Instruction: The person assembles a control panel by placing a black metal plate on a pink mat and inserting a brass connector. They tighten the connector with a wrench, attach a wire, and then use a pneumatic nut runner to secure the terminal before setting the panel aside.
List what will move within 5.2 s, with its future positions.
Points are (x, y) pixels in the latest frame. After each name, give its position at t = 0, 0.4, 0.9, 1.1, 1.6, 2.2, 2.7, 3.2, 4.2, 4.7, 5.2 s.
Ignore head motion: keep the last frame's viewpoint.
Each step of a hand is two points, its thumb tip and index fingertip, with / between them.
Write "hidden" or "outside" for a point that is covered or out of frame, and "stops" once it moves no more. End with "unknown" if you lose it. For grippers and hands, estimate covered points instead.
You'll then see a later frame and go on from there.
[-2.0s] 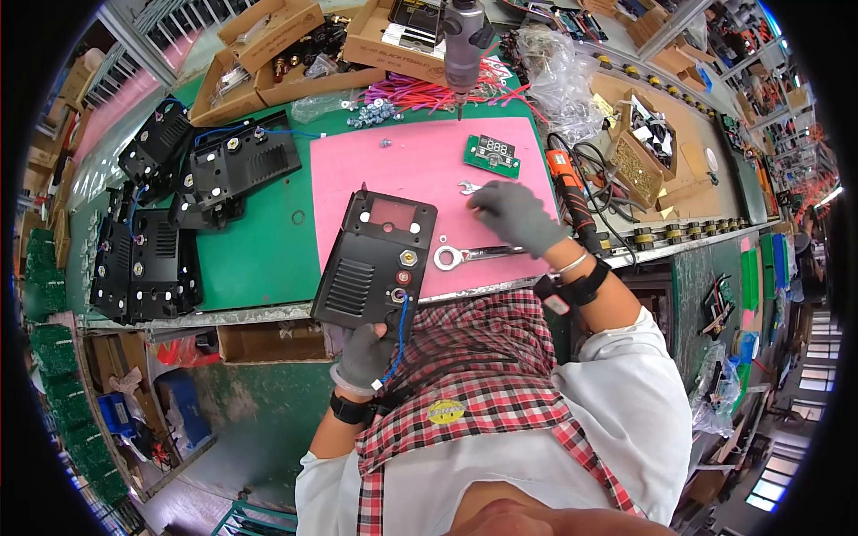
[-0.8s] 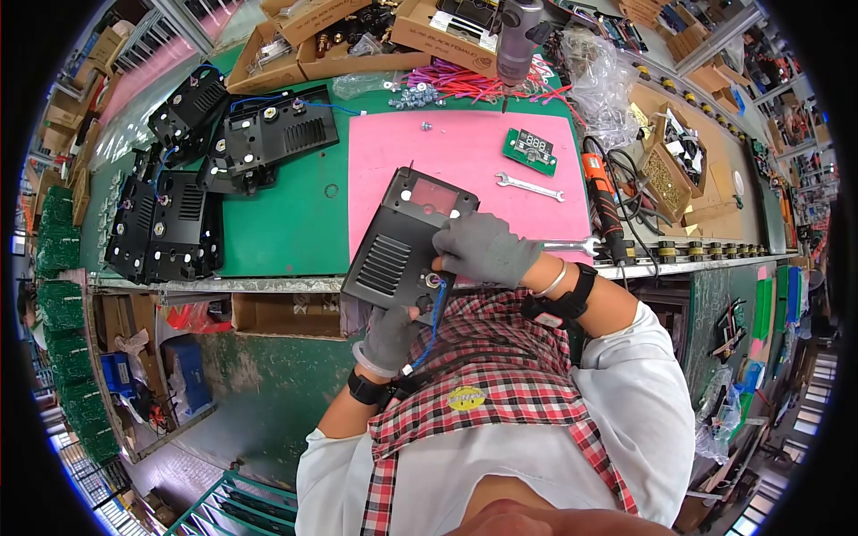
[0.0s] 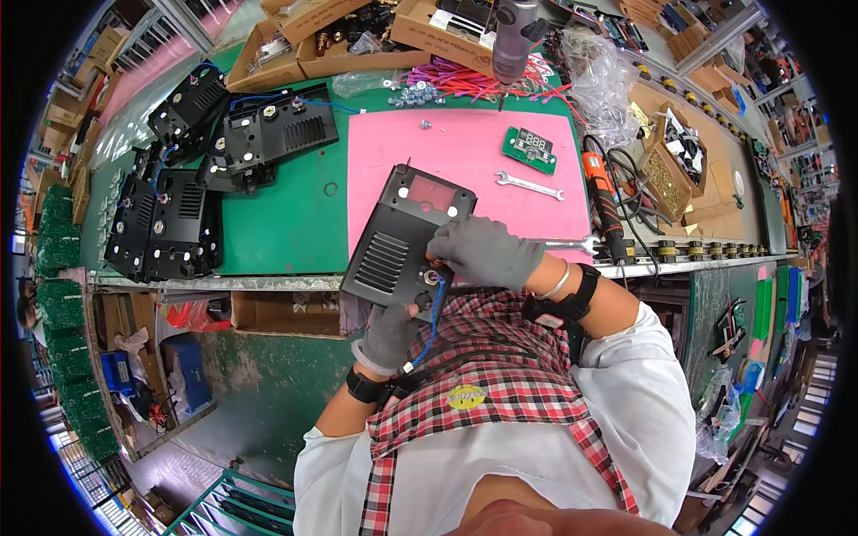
left hand: (420, 306)/(415, 297) (420, 311)/(412, 288) (420, 311)/(412, 289) (419, 308)/(416, 298) (420, 312)/(413, 288) (420, 312)/(414, 288) (414, 301)/(423, 285) (417, 304)/(425, 292) (416, 300)/(417, 295) (349, 283)/(382, 261) (369, 250)/(380, 239)
right hand: (450, 261)/(439, 255) (443, 263)/(450, 253) (442, 251)/(449, 241) (443, 250)/(451, 243) (443, 252)/(449, 242) (448, 263)/(452, 247) (440, 262)/(445, 248) (440, 260)/(449, 249) (442, 258)/(443, 247) (493, 207)/(492, 193) (525, 188)/(527, 178)

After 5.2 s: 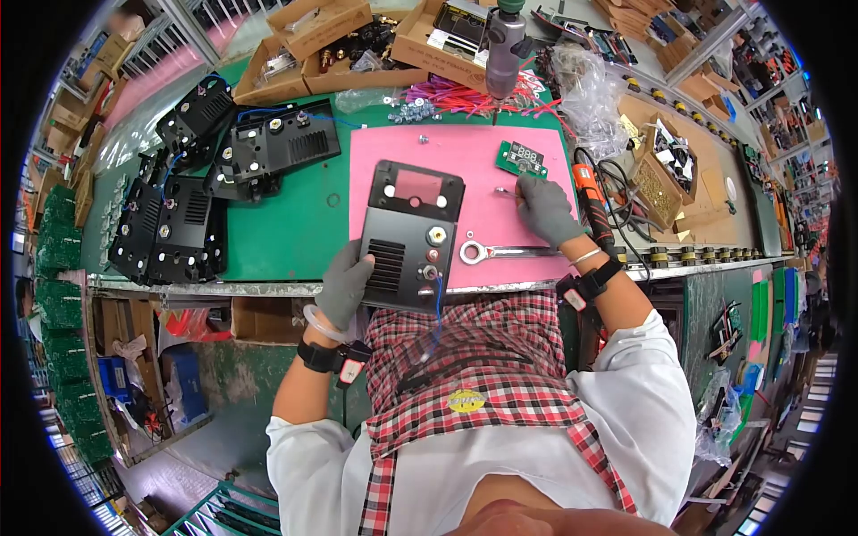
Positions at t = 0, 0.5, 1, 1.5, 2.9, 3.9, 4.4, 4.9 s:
black metal panel with vent slots and blue wire: (409, 236) (404, 234) (405, 232) (408, 231) (406, 235) (374, 214) (399, 219) (435, 226)
small open-end wrench: (527, 196) (464, 231) (454, 225) (461, 225) (484, 231) (474, 213) (480, 206) (501, 215)
left hand: (370, 256)/(380, 246) (374, 262)/(379, 245) (372, 262)/(377, 242) (377, 262)/(382, 243) (375, 270)/(364, 249) (352, 263)/(350, 230) (368, 264)/(369, 233) (402, 271)/(393, 235)
right hand: (518, 199)/(519, 189) (470, 246)/(460, 234) (474, 240)/(458, 232) (459, 244)/(462, 237) (462, 237)/(478, 217) (470, 217)/(483, 207) (478, 211)/(491, 199) (479, 235)/(488, 212)

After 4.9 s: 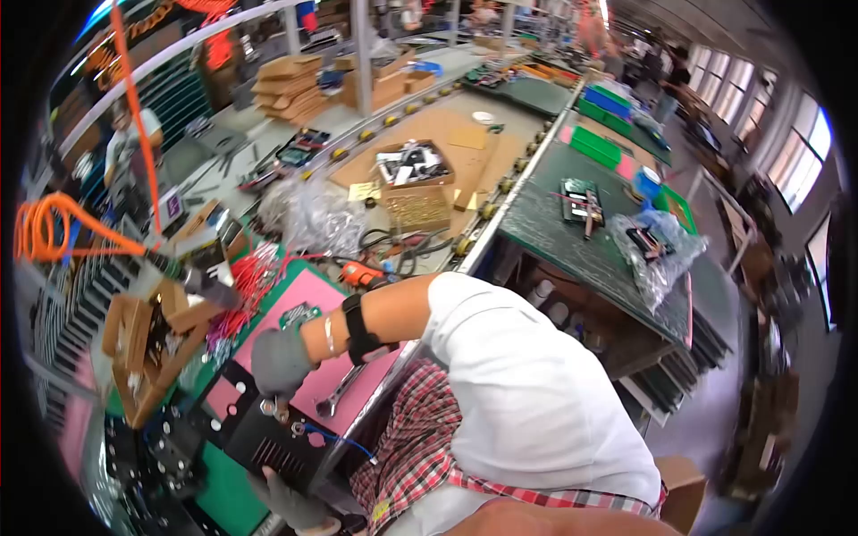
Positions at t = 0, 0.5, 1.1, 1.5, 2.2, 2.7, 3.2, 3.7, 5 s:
black metal panel with vent slots and blue wire: (261, 429) (269, 426) (262, 432) (263, 430) (261, 430) (260, 431) (255, 434) (263, 449) (278, 429)
small open-end wrench: (282, 390) (297, 391) (299, 389) (296, 388) (296, 389) (297, 390) (303, 400) (308, 372) (326, 351)
right hand: (290, 409)/(286, 389) (299, 409)/(298, 392) (296, 408)/(298, 381) (299, 398)/(297, 379) (298, 399)/(297, 382) (298, 400)/(299, 380) (294, 407)/(306, 404) (298, 382)/(312, 372) (275, 247)/(279, 249)

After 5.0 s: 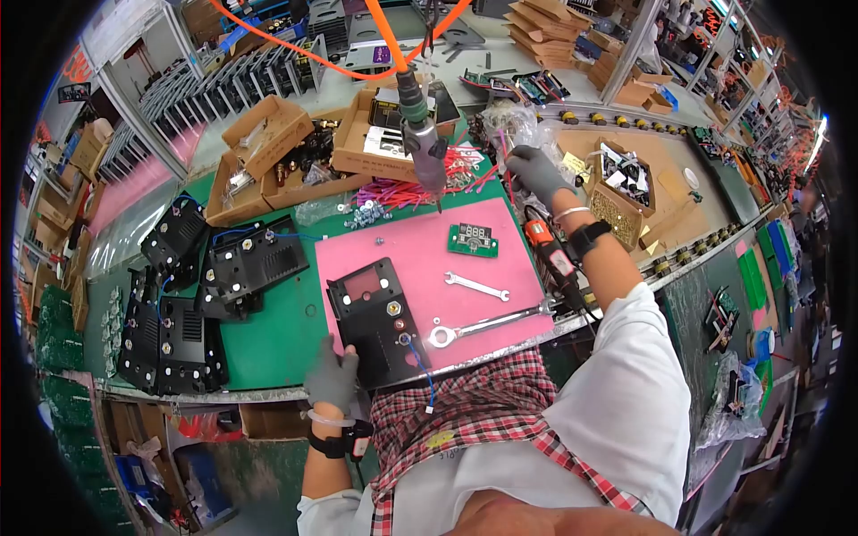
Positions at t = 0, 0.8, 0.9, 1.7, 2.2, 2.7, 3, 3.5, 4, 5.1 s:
red wire with ring terminal: (507, 150) (405, 345) (393, 363) (361, 341) hidden hidden hidden hidden (362, 346) (361, 345)
small silver nut: (436, 320) (436, 320) (436, 320) (418, 312) hidden hidden hidden hidden hidden hidden
left hand: (351, 352)/(331, 337) (411, 382)/(416, 376) (382, 369)/(386, 362) (386, 332)/(386, 327) (387, 335)/(387, 326) (386, 335)/(384, 326) (387, 336)/(384, 329) (385, 337)/(383, 330) (386, 337)/(386, 325) (392, 334)/(388, 329)
right hand: (505, 164)/(503, 167) (412, 322)/(403, 323) (429, 310)/(423, 306) (426, 315)/(417, 309) (398, 328)/(401, 324) (389, 326)/(398, 322) (397, 327)/(400, 322) stops

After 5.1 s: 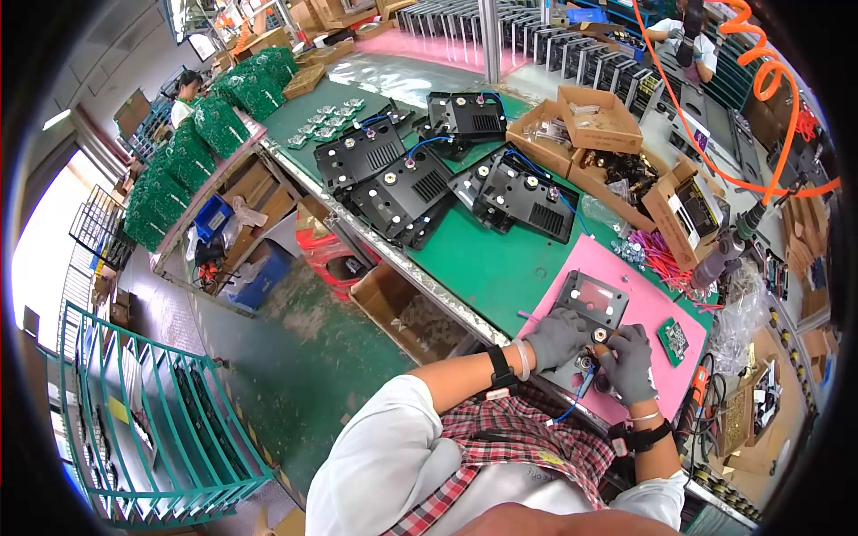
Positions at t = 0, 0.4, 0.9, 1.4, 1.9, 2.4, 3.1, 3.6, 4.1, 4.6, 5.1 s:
small open-end wrench: (648, 374) (648, 374) (648, 374) (648, 374) (648, 374) (648, 374) (652, 358) (615, 339) (609, 333) (615, 358) (621, 347)
right hand: (598, 354)/(604, 343) (595, 353)/(600, 345) (597, 354)/(602, 345) (595, 352)/(598, 340) (594, 353)/(599, 340) (601, 352)/(609, 341) (648, 360)/(644, 344) (613, 342)/(615, 341) (608, 339)/(613, 338) (608, 366)/(612, 357) (622, 348)/(617, 343)

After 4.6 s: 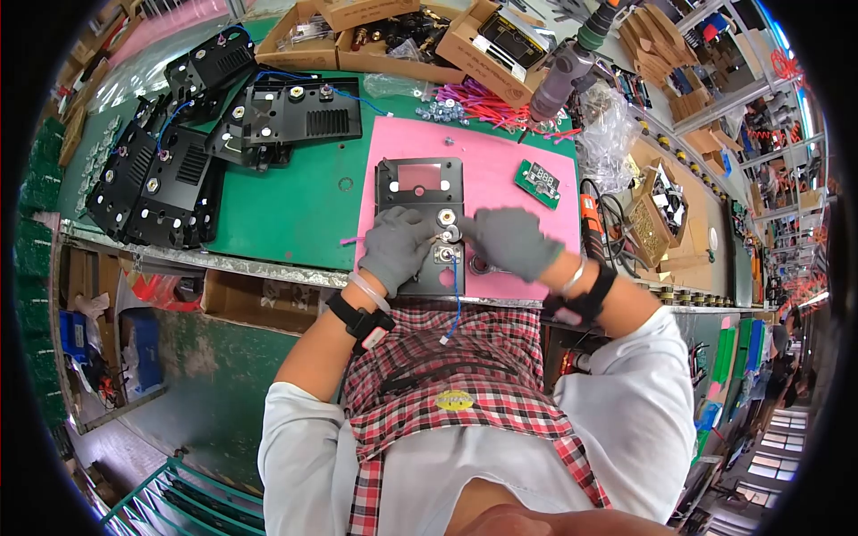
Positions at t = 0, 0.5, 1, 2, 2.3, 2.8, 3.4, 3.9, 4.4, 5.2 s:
small open-end wrench: (479, 234) (479, 221) (462, 208) (465, 211) (471, 215) (478, 215) (514, 189) (540, 230) (540, 230) hidden
red wire with ring terminal: (391, 237) (392, 238) (391, 238) (392, 238) (394, 238) (393, 235) (409, 233) stops
small silver nut: (445, 236) (446, 236) (446, 236) (447, 236) (450, 237) (452, 236) (461, 230) stops
left hand: (430, 241)/(427, 235) (430, 241)/(430, 234) (429, 239)/(428, 232) (432, 243)/(433, 234) (431, 240)/(430, 233) (432, 240)/(430, 234) (416, 245)/(419, 227) (379, 267)/(368, 259) (380, 269)/(368, 247) (323, 221)/(316, 218)
right hand: (474, 248)/(474, 235) (479, 223)/(471, 219) (465, 212)/(462, 213) (466, 223)/(461, 210) (472, 226)/(468, 210) (472, 226)/(472, 213) (511, 197)/(516, 187) (534, 238)/(538, 230) (520, 278)/(525, 263) (468, 153)/(455, 147)

